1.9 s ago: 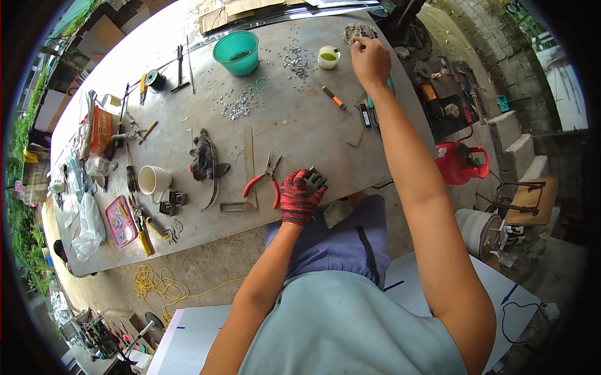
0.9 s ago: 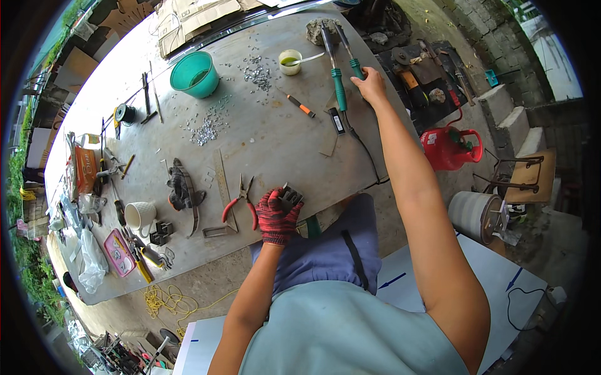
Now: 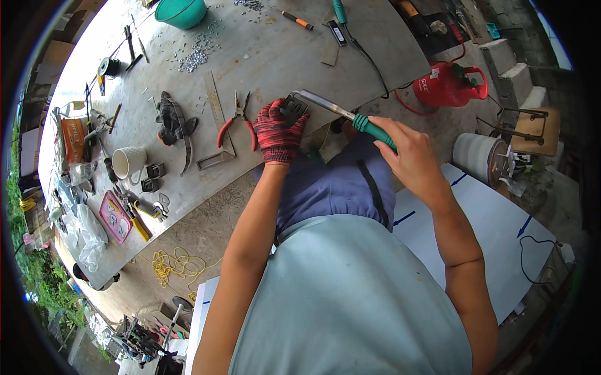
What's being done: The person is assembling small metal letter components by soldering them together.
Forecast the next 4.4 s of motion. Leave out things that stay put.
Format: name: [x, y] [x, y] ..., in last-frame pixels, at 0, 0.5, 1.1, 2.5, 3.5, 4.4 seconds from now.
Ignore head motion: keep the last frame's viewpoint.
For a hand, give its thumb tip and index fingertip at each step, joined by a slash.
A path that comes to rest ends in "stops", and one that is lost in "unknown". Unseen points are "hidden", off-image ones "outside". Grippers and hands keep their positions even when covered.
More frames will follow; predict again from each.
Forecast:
green-handled soldering iron: [362, 123] [353, 125] [348, 125] [355, 128] [368, 136] [378, 141]
right hand: [380, 141]/[376, 117] [375, 145]/[364, 123] [378, 146]/[358, 123] [362, 146]/[357, 129] [361, 149]/[359, 133] [360, 150]/[351, 125]

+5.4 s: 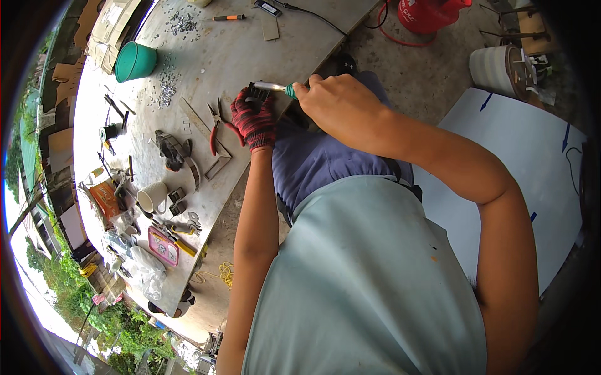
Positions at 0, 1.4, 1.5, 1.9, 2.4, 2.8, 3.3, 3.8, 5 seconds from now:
green-handled soldering iron: [291, 90] outside outside outside outside stops
three-dimensional metal letter E: [256, 94] [258, 102] [258, 103] [259, 98] [257, 98] [239, 108] [201, 147] [196, 145] hidden
left hand: [272, 98]/[245, 90] [271, 109]/[245, 98] [271, 111]/[243, 99] [272, 110]/[242, 96] [272, 105]/[241, 93] [257, 116]/[217, 109] [214, 149]/[185, 151] [210, 151]/[186, 149] [189, 126]/[187, 124]
right hand: [324, 105]/[304, 85] outside outside outside outside [365, 85]/[357, 78] [352, 103]/[351, 99] stops

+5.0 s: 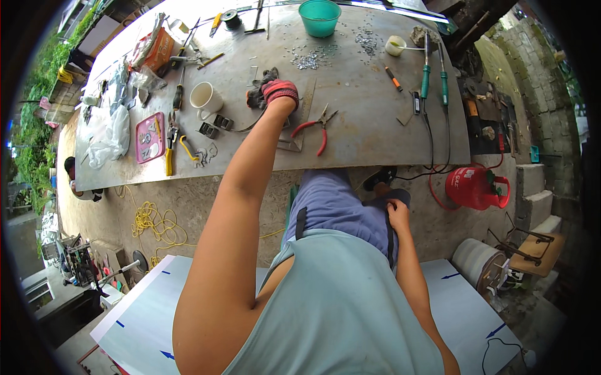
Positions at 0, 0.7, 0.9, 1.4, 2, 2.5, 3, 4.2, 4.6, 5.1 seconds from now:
left hand: [288, 96]/[285, 92] [294, 100]/[289, 94] [306, 92]/[303, 88] [361, 132]/[362, 125] [278, 131]/[272, 121] [201, 152]/[182, 155] [195, 156]/[180, 153] [229, 157]/[213, 148] [222, 157]/[204, 155] [231, 158]/[217, 149]

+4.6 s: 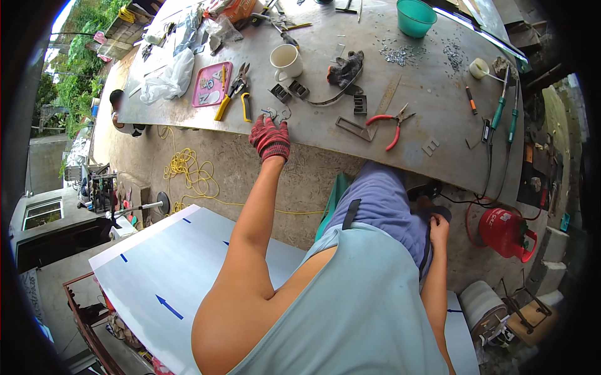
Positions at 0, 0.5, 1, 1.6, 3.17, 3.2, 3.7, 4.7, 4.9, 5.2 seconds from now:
long curved metal strip: [343, 92] [343, 92] [343, 92] [359, 72] [419, 160] [421, 163] [443, 175] [449, 174] [446, 173] [441, 177]
left hand: [285, 124]/[266, 116] [295, 127]/[282, 114] [374, 88]/[365, 72] [349, 70]/[345, 63] [409, 148]/[417, 151] [411, 152]/[420, 156] [407, 144]/[417, 164] [403, 149]/[409, 154] [399, 148]/[404, 154] [401, 156]/[404, 162]
right hand: [433, 216]/[432, 214] [433, 216]/[432, 213] [434, 217]/[434, 214] [432, 217]/[432, 214] [467, 185]/[478, 172] [471, 182]/[484, 169] [472, 180]/[473, 179] [487, 196]/[479, 189] [478, 198]/[473, 189] [460, 192]/[458, 187]

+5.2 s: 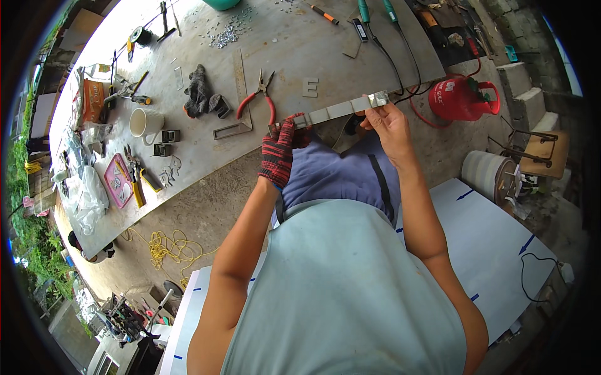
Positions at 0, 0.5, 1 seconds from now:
long curved metal strip: [331, 112] [333, 115] [306, 129]
left hand: [288, 120]/[297, 121] [293, 129]/[299, 120] [264, 101]/[280, 99]
right hand: [367, 109]/[363, 105] [377, 109]/[369, 110] [359, 163]/[352, 146]

